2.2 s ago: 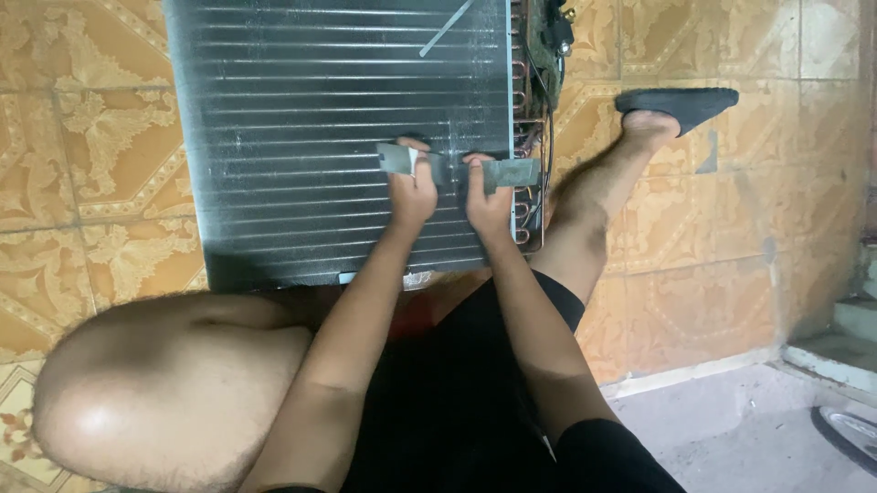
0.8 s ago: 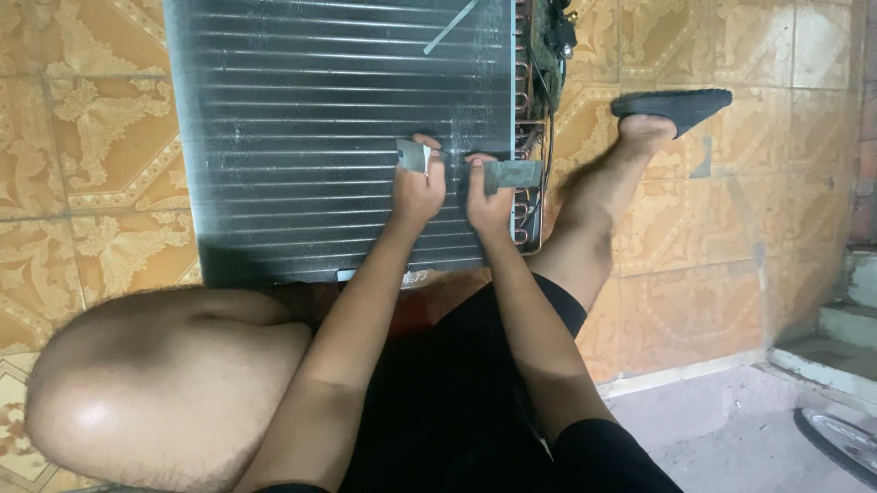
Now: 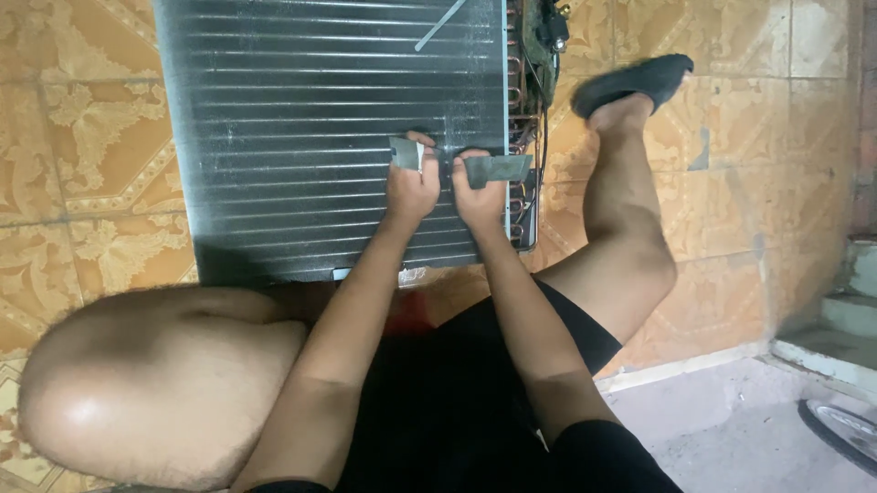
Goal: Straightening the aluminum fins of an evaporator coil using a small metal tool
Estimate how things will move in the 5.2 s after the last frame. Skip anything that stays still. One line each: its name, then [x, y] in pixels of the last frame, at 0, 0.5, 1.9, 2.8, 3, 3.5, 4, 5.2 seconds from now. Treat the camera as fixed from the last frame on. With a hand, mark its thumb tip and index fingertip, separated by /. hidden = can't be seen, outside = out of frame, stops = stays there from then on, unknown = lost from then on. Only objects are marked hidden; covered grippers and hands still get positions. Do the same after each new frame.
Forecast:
short gray metal blade with white band: [412, 156] [415, 154] [418, 156] [422, 158] [423, 158] [424, 159] [429, 163] [414, 153]
long gray metal blade: [495, 170] [487, 161] [509, 149] [503, 152] stops
right hand: [458, 164]/[461, 163] [458, 158]/[456, 164] [477, 139]/[481, 137] [476, 136]/[477, 147] [474, 136]/[475, 147] [470, 142]/[475, 155] [470, 147]/[472, 154] [482, 145]/[478, 141]

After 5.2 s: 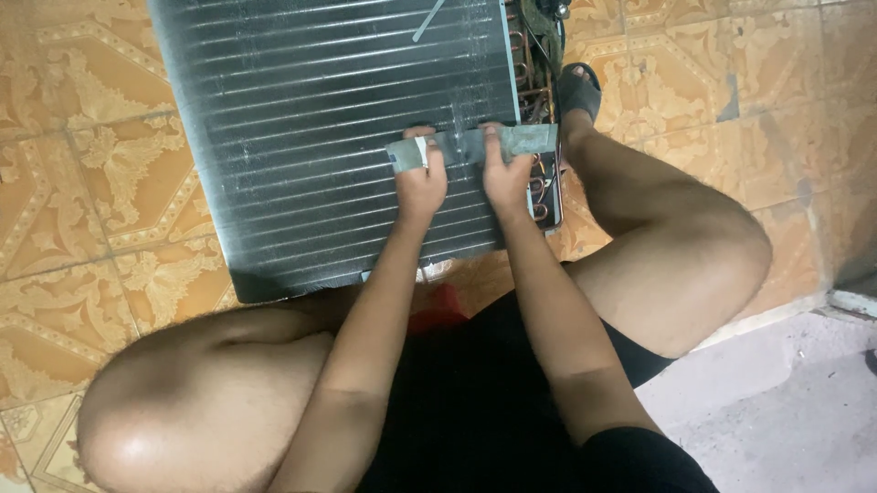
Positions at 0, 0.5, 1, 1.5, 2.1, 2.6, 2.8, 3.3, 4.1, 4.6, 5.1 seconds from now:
short gray metal blade with white band: [415, 152] [420, 152] [421, 139] [428, 136] [423, 136] [424, 135] [426, 135] [419, 137] [420, 134] [417, 135] [409, 132]
long gray metal blade: [511, 141] [509, 141] [510, 139] [506, 134] [502, 129] [500, 127] [504, 127] [503, 125] [495, 127] [506, 129] [496, 126]
left hand: [432, 147]/[437, 137] [434, 139]/[439, 131] [432, 133]/[439, 119] [442, 131]/[450, 129] [437, 132]/[443, 123] [437, 135]/[445, 127] [440, 135]/[446, 127] [434, 134]/[442, 127] [435, 134]/[441, 125] [430, 135]/[440, 130] [421, 126]/[435, 124]
right hand: [485, 133]/[481, 130] [484, 134]/[480, 130] [485, 131]/[477, 127] [479, 125]/[472, 124] [474, 121]/[471, 124] [467, 125]/[464, 127] [476, 117]/[470, 136] [476, 116]/[471, 131] [465, 123]/[460, 121] [487, 111]/[477, 130] [469, 116]/[462, 136]

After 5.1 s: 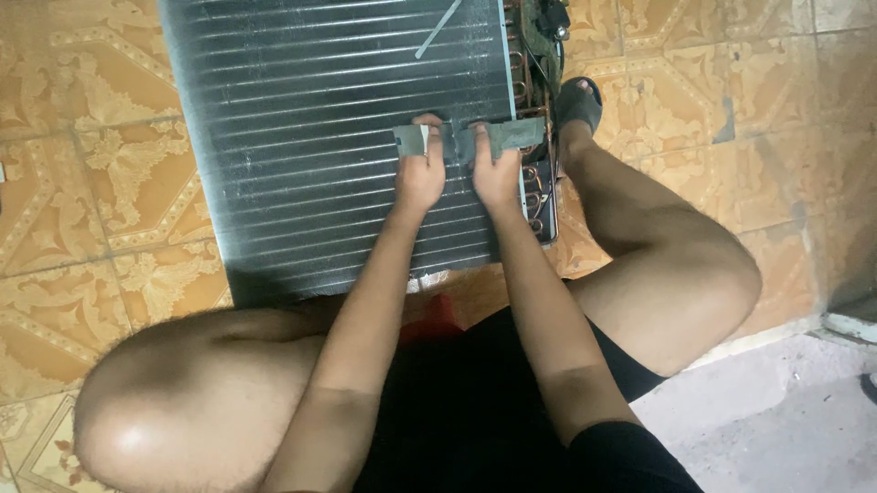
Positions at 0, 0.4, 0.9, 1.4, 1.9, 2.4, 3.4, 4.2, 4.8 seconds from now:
short gray metal blade with white band: [418, 140] [418, 134] [424, 130] [420, 136] [419, 135] [414, 152] [418, 159] [424, 159] [444, 137]
long gray metal blade: [503, 137] [503, 132] [492, 119] [506, 131] [499, 129] [505, 132] [494, 139] [506, 134] [569, 83]
left hand: [430, 134]/[443, 133] [431, 128]/[440, 123] [438, 130]/[445, 125] [434, 132]/[443, 128] [435, 134]/[443, 129] [430, 144]/[440, 139] [444, 158]/[437, 146] [448, 152]/[446, 147] [435, 123]/[461, 126]
right hand: [477, 126]/[470, 145] [477, 121]/[465, 148] [457, 110]/[458, 136] [486, 118]/[476, 136] [472, 117]/[462, 140] [482, 120]/[475, 137] [472, 126]/[470, 130] [474, 136]/[479, 117] [565, 63]/[560, 48]

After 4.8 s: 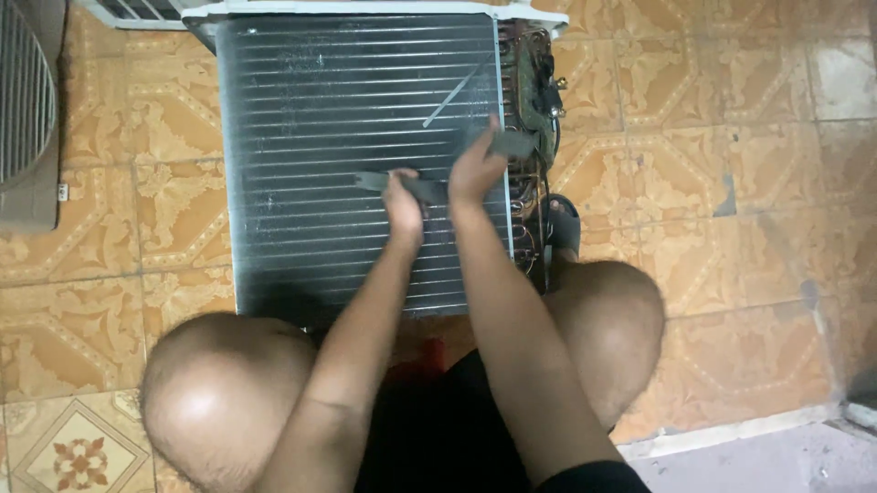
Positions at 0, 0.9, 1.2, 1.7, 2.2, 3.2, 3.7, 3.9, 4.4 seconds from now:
short gray metal blade with white band: [400, 186] [402, 219] [415, 216] [401, 229] [419, 231] stops
long gray metal blade: [499, 142] [482, 193] [477, 193] [480, 182] [474, 216] [468, 220] stops
left hand: [392, 175]/[416, 177] [405, 211]/[414, 205] [404, 210]/[408, 198] [389, 229]/[404, 226] [411, 235]/[414, 230] [412, 238]/[415, 228] [413, 237]/[412, 227] [412, 237]/[413, 226] [411, 237]/[413, 220]
right hand: [490, 127]/[491, 115] [478, 195]/[467, 182] [472, 194]/[483, 174] [491, 178]/[502, 162] [485, 220]/[481, 199] [469, 220]/[483, 222] [464, 221]/[474, 215] [463, 221]/[472, 213] [467, 224]/[477, 220]

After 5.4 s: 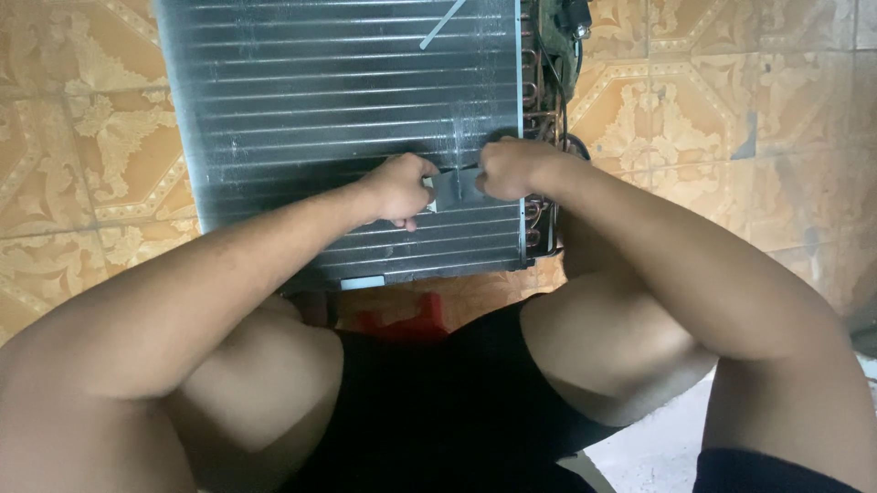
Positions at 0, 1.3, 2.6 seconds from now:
right hand: [490, 184]/[500, 195] [478, 167]/[500, 176] [475, 181]/[494, 192]

